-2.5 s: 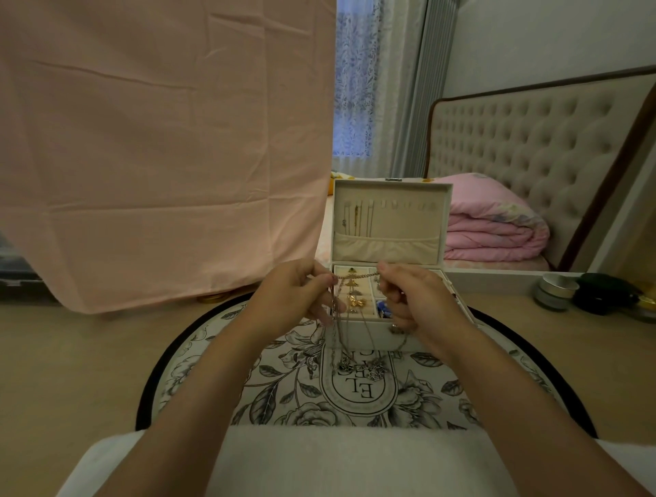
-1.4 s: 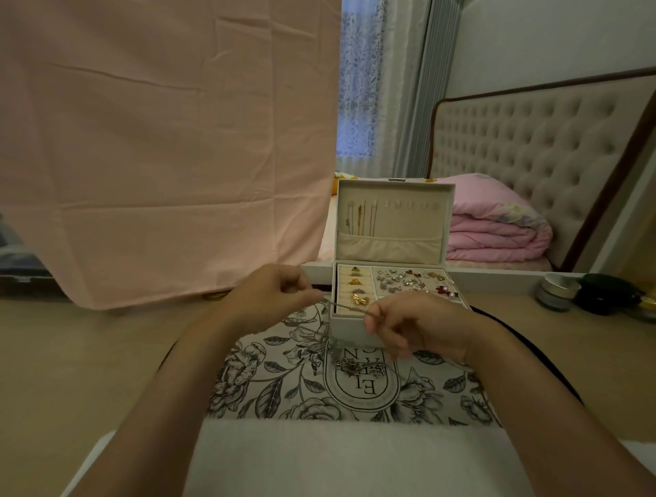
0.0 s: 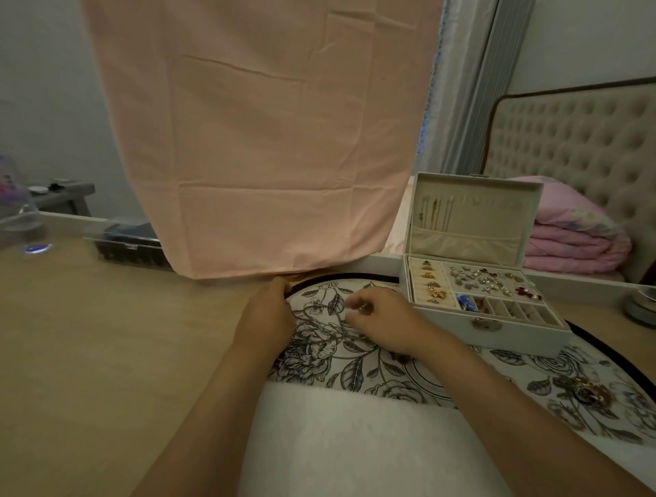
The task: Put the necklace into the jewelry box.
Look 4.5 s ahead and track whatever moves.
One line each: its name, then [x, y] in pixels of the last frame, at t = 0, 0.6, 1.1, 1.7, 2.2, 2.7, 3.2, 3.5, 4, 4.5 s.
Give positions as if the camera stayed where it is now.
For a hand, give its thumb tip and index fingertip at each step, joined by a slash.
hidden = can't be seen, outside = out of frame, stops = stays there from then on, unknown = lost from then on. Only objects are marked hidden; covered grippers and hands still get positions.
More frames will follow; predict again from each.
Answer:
thin bronze chain necklace: [320, 306] [336, 322] [358, 340] [399, 359] [415, 355] [410, 354] [402, 355] [420, 351] [425, 337] [421, 336]
silver chain necklace with black heart pendant: [402, 358] [390, 347] [381, 338] [427, 360] [410, 357] [405, 358] [409, 354] [412, 358] [418, 346] [411, 354]
left hand: [283, 305]/[290, 291] [312, 304]/[315, 315] [319, 316]/[312, 336] [341, 350]/[349, 344] [393, 327]/[397, 337] [388, 322]/[387, 328] [377, 331]/[376, 320] [409, 346]/[412, 349] [406, 327]/[412, 339] [413, 327]/[412, 340]
right hand: [345, 313]/[342, 299] [364, 302]/[359, 313] [407, 322]/[406, 332] [480, 350]/[470, 343] [440, 350]/[439, 353] [426, 357]/[425, 356] [442, 320]/[436, 332] [447, 312]/[440, 325] [439, 315]/[436, 317] [424, 337]/[418, 334]

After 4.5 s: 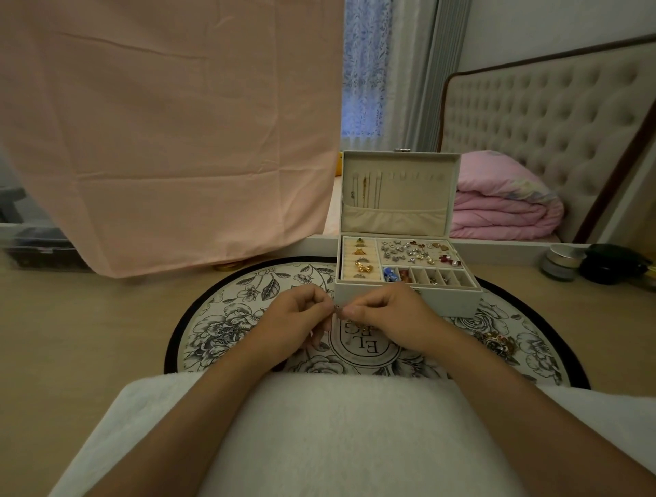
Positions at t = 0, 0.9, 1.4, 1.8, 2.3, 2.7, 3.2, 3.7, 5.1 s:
thin bronze chain necklace: [338, 310] [351, 303] [337, 284] [329, 290] [314, 311] [317, 315] [360, 283] [326, 321] [323, 288]
silver chain necklace with black heart pendant: [356, 330] [369, 337] [357, 323] [351, 333] [343, 332] [345, 330] [364, 318] [354, 329] [321, 323]
left hand: [332, 302]/[330, 315] [339, 315]/[345, 313] [305, 284]/[308, 305] [303, 281]/[303, 302] [301, 290]/[299, 295] [301, 291]/[295, 301] [351, 306]/[362, 272] [314, 322]/[324, 306] [322, 265]/[319, 270]
right hand: [342, 311]/[336, 309] [373, 264]/[374, 277] [371, 288]/[363, 295] [365, 295]/[356, 290] [358, 296]/[369, 317] [372, 291]/[361, 293] [375, 275]/[363, 278] [415, 326]/[406, 323] [345, 313]/[326, 289]

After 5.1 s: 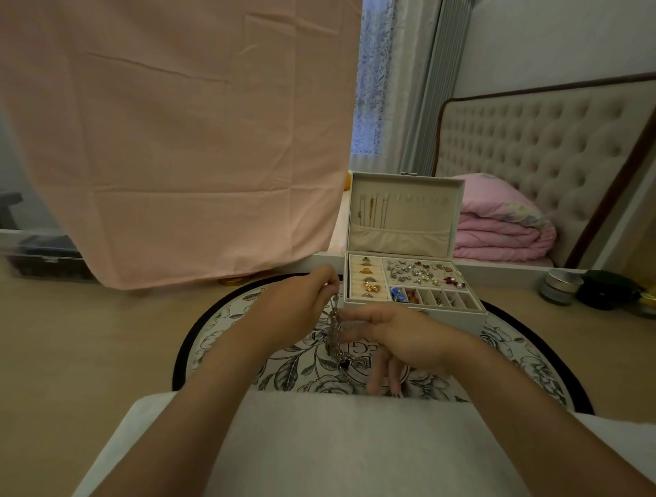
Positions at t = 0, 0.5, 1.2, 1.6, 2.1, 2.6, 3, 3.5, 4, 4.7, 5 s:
thin bronze chain necklace: [335, 307] [328, 307] [304, 302] [301, 316] [311, 292] [332, 251] [383, 182] [401, 190] [395, 198] [399, 210] [404, 208]
silver chain necklace with black heart pendant: [336, 343] [324, 337] [369, 274] [342, 351] [385, 362] stops
left hand: [336, 285]/[332, 289] [333, 276]/[333, 284] [283, 295]/[274, 313] [297, 295]/[296, 313] [308, 267]/[307, 283] [315, 246]/[317, 266] [372, 185]/[365, 196] [393, 186]/[386, 203] [387, 198]/[382, 215] [391, 215]/[396, 210] [406, 219]/[406, 220]
right hand: [358, 332]/[337, 308] [323, 337]/[313, 338] [400, 268]/[396, 279] [360, 350]/[376, 356] [329, 292]/[319, 304] [350, 258]/[340, 268] [396, 173]/[394, 177] [410, 185]/[414, 189] [406, 197]/[411, 205] [391, 227]/[392, 240] [402, 209]/[405, 220]

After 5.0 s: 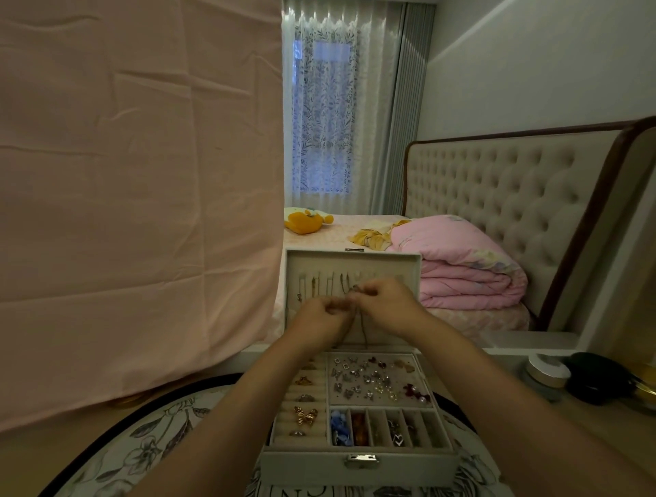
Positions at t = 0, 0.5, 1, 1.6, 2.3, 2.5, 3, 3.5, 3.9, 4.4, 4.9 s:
left hand: [352, 307]/[354, 306] [356, 303]/[358, 308] [340, 321]/[342, 300] [340, 326]/[338, 310] [277, 457]/[279, 461] outside outside outside [125, 461]/outside [275, 482]/outside [292, 356]/[280, 392]
right hand: [348, 294]/[352, 309] [356, 324]/[355, 332] [353, 281]/[353, 295] [341, 323]/[337, 319] [284, 470]/[271, 458] outside outside [282, 476]/[271, 492] outside [282, 489]/outside [456, 388]/[478, 427]

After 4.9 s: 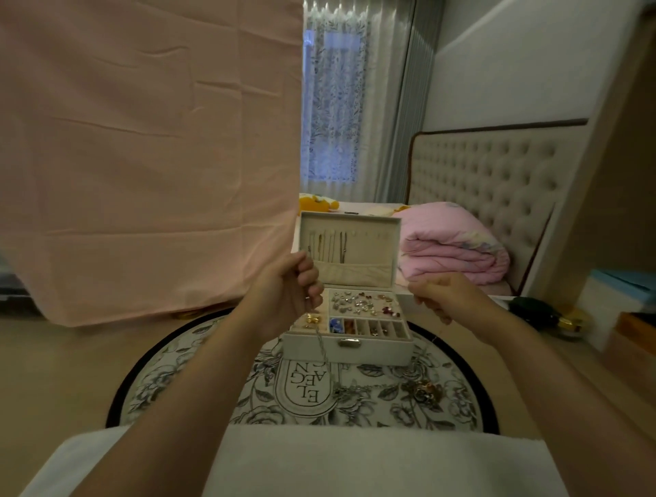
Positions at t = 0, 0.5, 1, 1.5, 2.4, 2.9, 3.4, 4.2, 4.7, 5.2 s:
silver chain necklace with black heart pendant: [326, 359] [471, 328] [468, 321] [429, 313] [407, 296] [395, 273] [409, 318] [406, 270] [389, 265] [379, 260]
left hand: [308, 256]/[302, 271] [435, 221]/[451, 230] [441, 229]/[447, 246] [413, 237]/[408, 249] [378, 233]/[378, 249] [392, 264]/[392, 259] [413, 313]/[410, 308] [413, 270]/[413, 270] [376, 266]/[383, 246] [377, 268]/[371, 264]
right hand: [407, 285]/[418, 306] [471, 247]/[461, 255] [446, 233]/[447, 241] [406, 245]/[400, 249] [396, 233]/[396, 238] [400, 269]/[400, 264] [406, 342]/[416, 340] [413, 278]/[407, 267] [393, 262]/[393, 260] [380, 243]/[372, 242]

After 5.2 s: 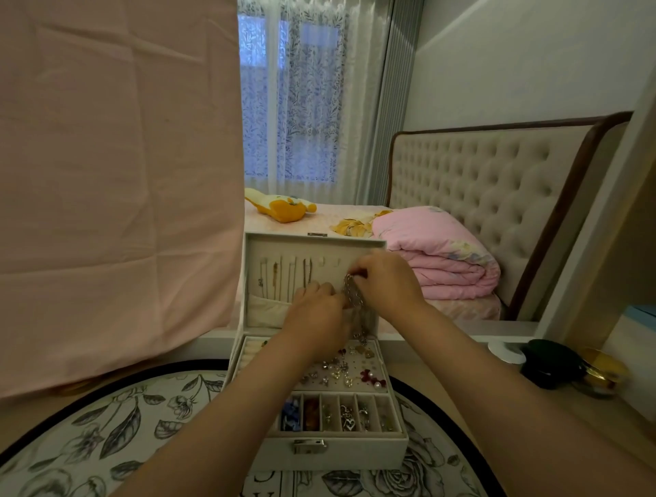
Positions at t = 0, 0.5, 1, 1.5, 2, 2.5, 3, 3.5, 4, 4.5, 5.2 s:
silver chain necklace with black heart pendant: [355, 299] [361, 306] [361, 299] [352, 299] [355, 299] [353, 290] [362, 276] [360, 285] stops
left hand: [352, 311]/[345, 302] [350, 304]/[350, 303] [343, 312]/[346, 298] [343, 314]/[344, 297] [344, 306]/[347, 302] [341, 313]/[343, 301] [338, 318]/[338, 296] [318, 346]/[325, 324] outside outside/[328, 494] outside
right hand: [356, 275]/[346, 273] [363, 291]/[357, 287] [365, 300]/[369, 313] [360, 302]/[339, 293] [345, 315]/[354, 326] [352, 281]/[353, 279] [350, 316]/[339, 300] [339, 354]/[325, 346] outside/[336, 496] outside outside

